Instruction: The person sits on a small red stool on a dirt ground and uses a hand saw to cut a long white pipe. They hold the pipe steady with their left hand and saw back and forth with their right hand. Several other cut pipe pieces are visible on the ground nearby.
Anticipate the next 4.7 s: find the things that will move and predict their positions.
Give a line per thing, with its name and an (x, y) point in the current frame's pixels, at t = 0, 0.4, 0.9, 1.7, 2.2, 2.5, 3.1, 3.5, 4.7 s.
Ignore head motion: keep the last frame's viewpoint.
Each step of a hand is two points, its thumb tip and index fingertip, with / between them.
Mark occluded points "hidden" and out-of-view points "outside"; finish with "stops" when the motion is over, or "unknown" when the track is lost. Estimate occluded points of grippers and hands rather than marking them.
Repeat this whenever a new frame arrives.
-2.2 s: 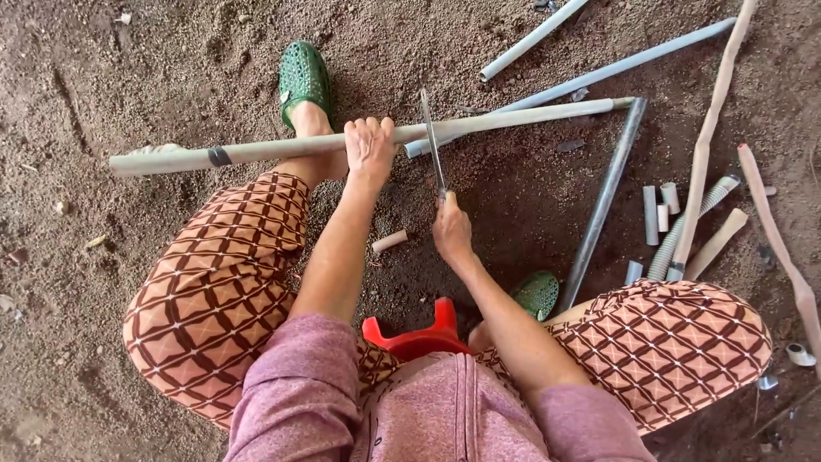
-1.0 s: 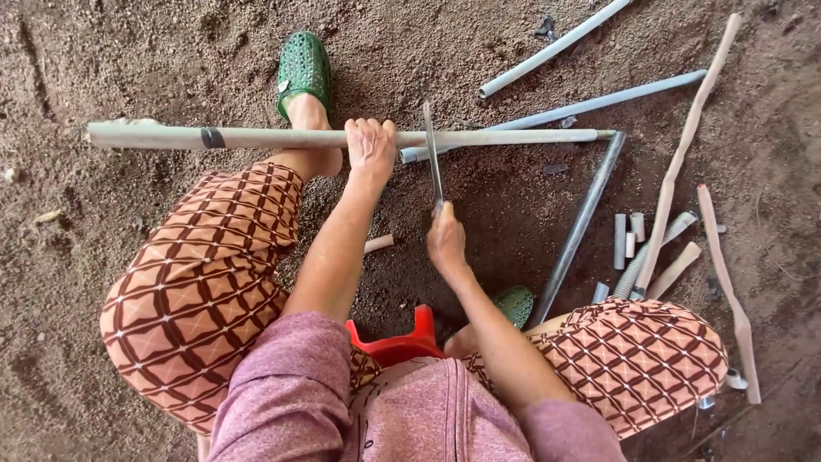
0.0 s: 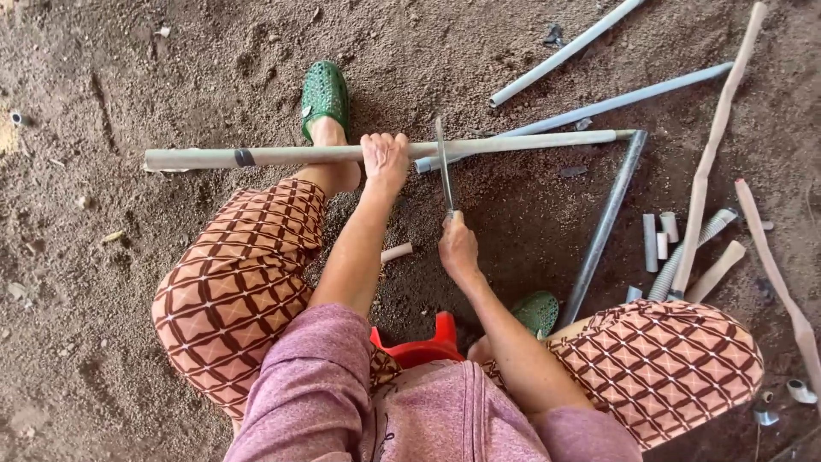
long white pipe with black tape band: (390, 150) (401, 153) (407, 156) (387, 155) (385, 155) (386, 156) (385, 155) stops
thin hand saw with black handle: (445, 172) (442, 159) (443, 150) (440, 136) (440, 134) (443, 158) (448, 169) (441, 140) (441, 150)
left hand: (398, 151)/(397, 152) (400, 157)/(394, 156) (406, 165)/(397, 158) (399, 154)/(397, 156) stops
right hand: (451, 218)/(446, 226) (449, 206)/(442, 209) (452, 193)/(441, 202) (445, 185)/(437, 190) (448, 179)/(440, 186) (449, 209)/(440, 217) (452, 219)/(446, 224) (445, 196)/(449, 165) (451, 209)/(450, 178)

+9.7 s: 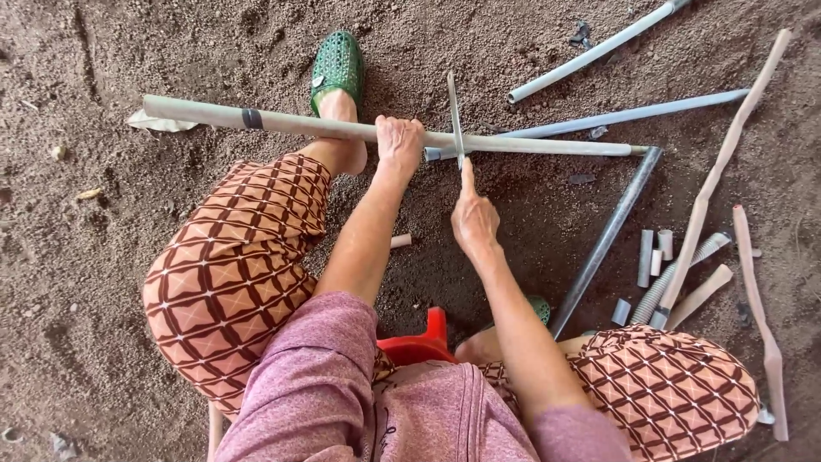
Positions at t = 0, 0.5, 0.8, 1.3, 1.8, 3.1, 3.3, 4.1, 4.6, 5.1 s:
thin hand saw with black handle: (457, 130) (457, 128) (457, 140) (457, 148) (455, 147) (455, 130) (457, 140) (457, 138) (455, 121) (455, 120)
right hand: (467, 194)/(469, 161) (466, 189)/(468, 155) (467, 206)/(469, 170) (468, 219)/(469, 181) (466, 223)/(467, 181) (461, 206)/(465, 164) (466, 209)/(472, 177) (466, 198)/(462, 194) (463, 179)/(461, 173) (464, 176)/(461, 177)

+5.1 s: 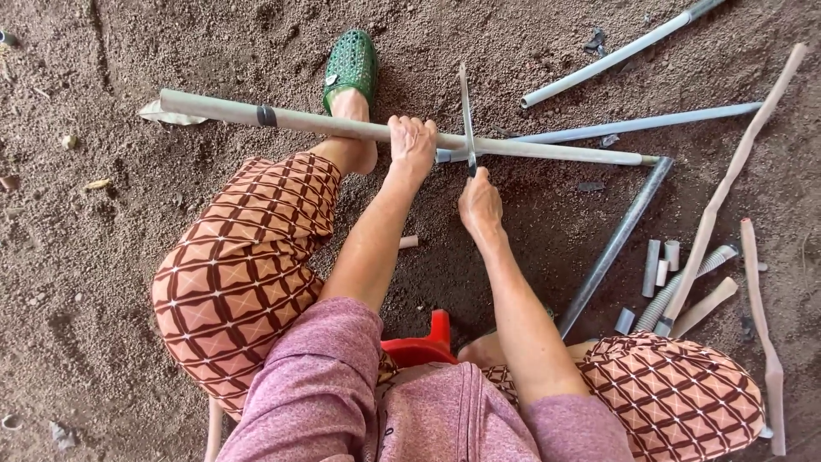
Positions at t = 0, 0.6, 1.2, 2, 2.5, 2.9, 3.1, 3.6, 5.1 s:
thin hand saw with black handle: (468, 123) (467, 127) (471, 150) (469, 122) (469, 130) (469, 136) (471, 154) (470, 160) (471, 162)
right hand: (475, 180)/(472, 181) (477, 181)/(471, 186) (478, 211)/(470, 215) (471, 180)/(466, 183) (472, 191)/(464, 195) (474, 193)/(468, 198) (467, 218)/(460, 222) (468, 226)/(458, 228) (469, 225)/(461, 228)

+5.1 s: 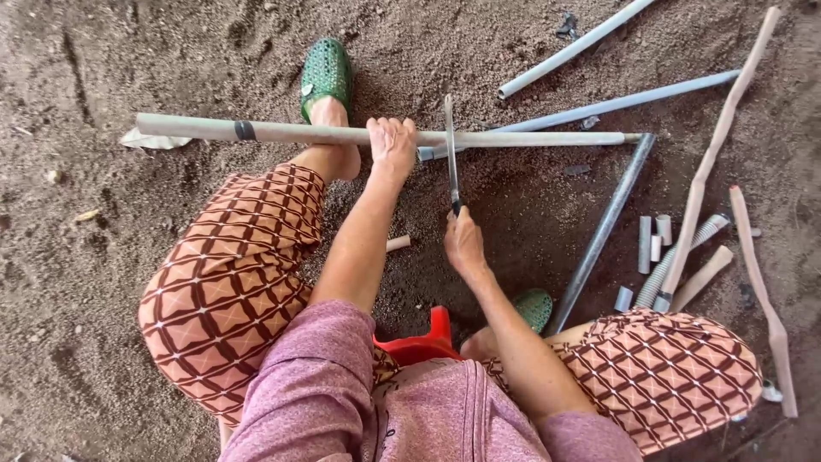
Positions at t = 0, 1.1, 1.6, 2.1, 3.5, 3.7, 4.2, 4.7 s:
long white pipe with black tape band: (390, 137) (389, 137) (392, 137) (371, 134) (392, 131) (394, 134) (406, 130) (406, 130)
thin hand saw with black handle: (452, 155) (445, 125) (446, 121) (446, 157) (449, 152) (448, 127) (452, 120) (445, 123)
left hand: (403, 140)/(404, 137) (402, 139)/(403, 138) (402, 140)/(404, 139) (397, 137)/(401, 137) (401, 134)/(404, 133) (399, 137)/(403, 135) (468, 169)/(447, 183) (445, 175)/(451, 189)
right hand: (456, 218)/(449, 222) (452, 185)/(445, 189) (451, 180)/(444, 184) (451, 219)/(445, 221) (448, 211)/(443, 220) (453, 184)/(446, 196) (441, 189)/(436, 194) (466, 180)/(455, 174)

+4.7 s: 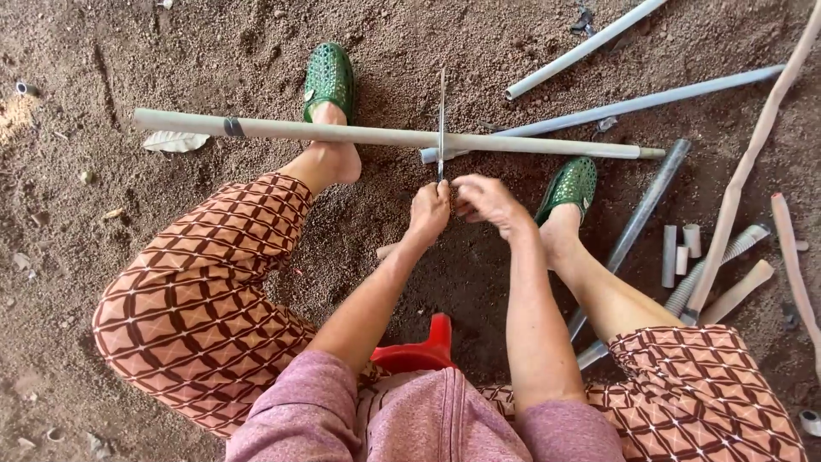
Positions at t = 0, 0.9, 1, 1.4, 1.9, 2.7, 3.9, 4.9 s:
long white pipe with black tape band: (400, 137) (423, 138) (425, 137) (425, 144) stops
thin hand saw with black handle: (441, 130) (437, 133) (439, 134) (435, 146) (435, 147) (432, 155) stops
left hand: (440, 183)/(449, 197) (428, 182)/(432, 197) (429, 185)/(431, 199) (422, 198)/(420, 204) (426, 202)/(427, 208) (425, 221)/(421, 219) (416, 211)/(413, 208) (415, 218)/(415, 221)
right hand: (460, 189)/(451, 182) (484, 171)/(497, 160) (485, 172)/(500, 159) (491, 177)/(493, 166) (474, 172)/(494, 167) (472, 181)/(494, 166) (486, 181)/(495, 169) (489, 178)/(495, 167)

